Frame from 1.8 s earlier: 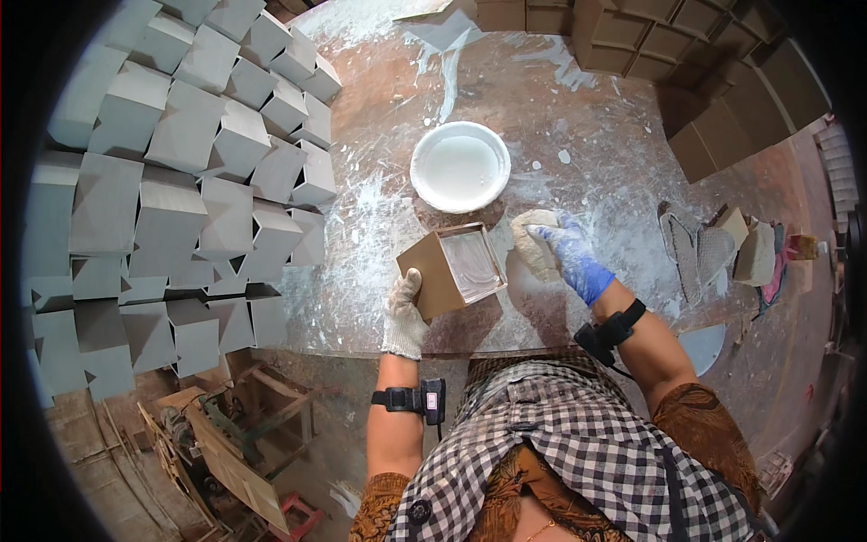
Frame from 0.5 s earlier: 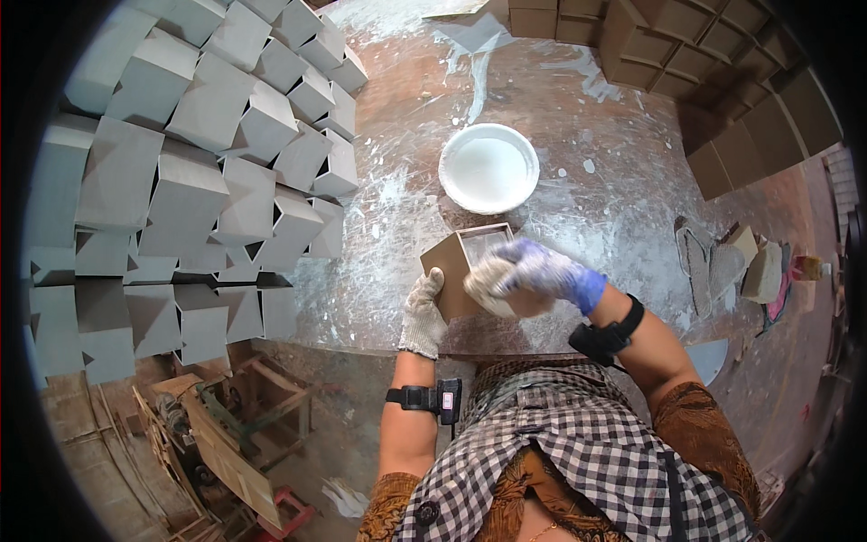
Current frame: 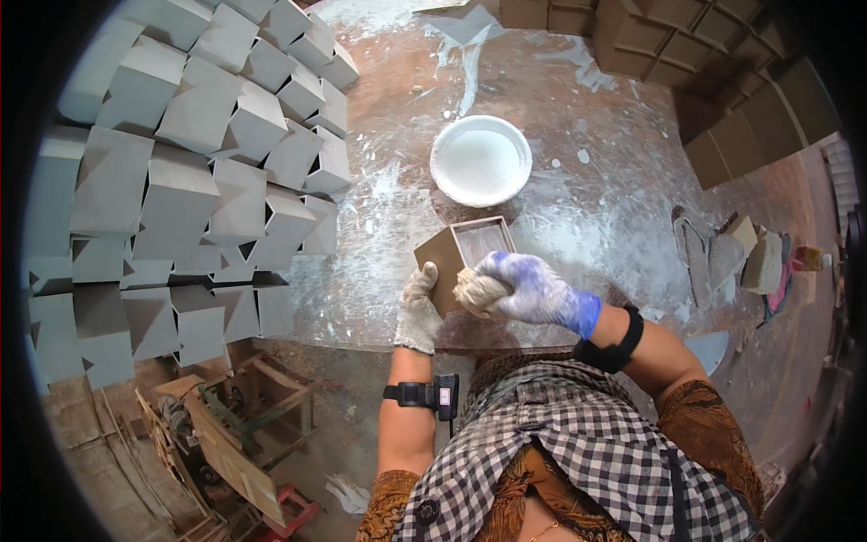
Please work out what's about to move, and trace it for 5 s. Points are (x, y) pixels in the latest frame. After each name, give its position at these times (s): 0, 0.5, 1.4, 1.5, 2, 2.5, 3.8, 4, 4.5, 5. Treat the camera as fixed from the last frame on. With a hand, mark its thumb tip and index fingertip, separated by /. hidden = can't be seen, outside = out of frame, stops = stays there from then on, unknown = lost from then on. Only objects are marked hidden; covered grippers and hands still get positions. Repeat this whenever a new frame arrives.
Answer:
brown open-ended box: (463, 264) (466, 267) (464, 268) (463, 266) (469, 263) (467, 264) (470, 279) (459, 283) (466, 277) (469, 271)
paint-soaked beige rag: (478, 291) (500, 217) (514, 257) (510, 236) (503, 234) (513, 268) (551, 233) (578, 228) (565, 250) (501, 154)
left hand: (429, 264)/(446, 260) (427, 263)/(439, 260) (422, 268)/(435, 264) (422, 265)/(435, 262) (428, 263)/(439, 260) (430, 263)/(439, 260) (431, 276)/(441, 270) (419, 281)/(429, 273) (428, 275)/(448, 265) (467, 298)/(468, 284)
right hand: (482, 303)/(478, 281) (505, 231)/(500, 201) (523, 267)/(513, 230) (522, 249)/(506, 217) (514, 245)/(507, 241) (524, 279)/(499, 257) (547, 217)/(532, 205) (584, 206)/(568, 194) (571, 235)/(558, 222) (506, 168)/(504, 136)

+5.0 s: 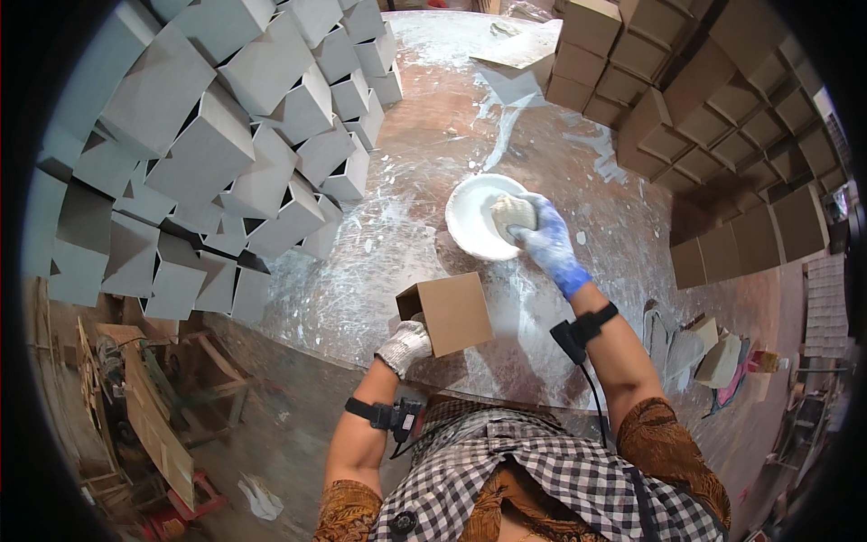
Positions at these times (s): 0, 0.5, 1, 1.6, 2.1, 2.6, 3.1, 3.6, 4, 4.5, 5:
brown open-ended box: (447, 314) (456, 318) (454, 317) (506, 318) (493, 321) (493, 323) (496, 320) (502, 319) (507, 318) (495, 320) (490, 325)
paint-soaked beige rag: (513, 217) (492, 209) (514, 235) (556, 329) (539, 350) (517, 347) (516, 335) (528, 329) (519, 364) (534, 309) (517, 285)
left hand: (440, 339)/(442, 326) (454, 335)/(453, 321) (453, 336)/(453, 321) (507, 343)/(500, 331) (495, 348)/(496, 329) (492, 350)/(486, 342) (497, 353)/(491, 341) (499, 344)/(494, 336) (502, 348)/(494, 339) (499, 343)/(498, 327) (491, 341)/(494, 328)
right hand: (514, 231)/(521, 201) (498, 221)/(500, 196) (519, 244)/(522, 219) (561, 336)/(568, 304) (547, 352)/(542, 335) (521, 353)/(513, 330) (523, 350)/(514, 324) (527, 339)/(522, 318) (538, 376)/(518, 355) (538, 323)/(533, 306) (520, 314)/(515, 295)

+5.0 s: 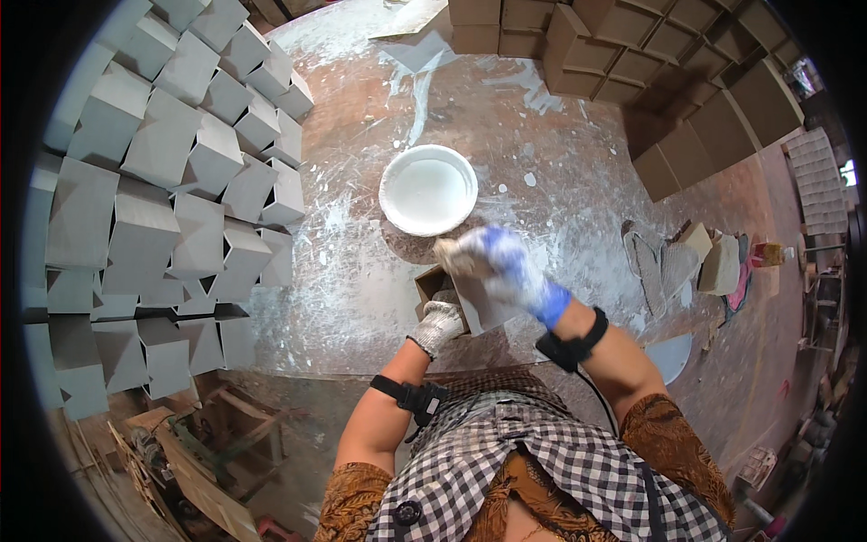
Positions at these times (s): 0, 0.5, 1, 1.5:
paint-soaked beige rag: (458, 256) (482, 244) (500, 254) (510, 318)
right hand: (472, 284)/(459, 267) (490, 252)/(486, 237) (503, 267)/(501, 251) (514, 333)/(509, 308)

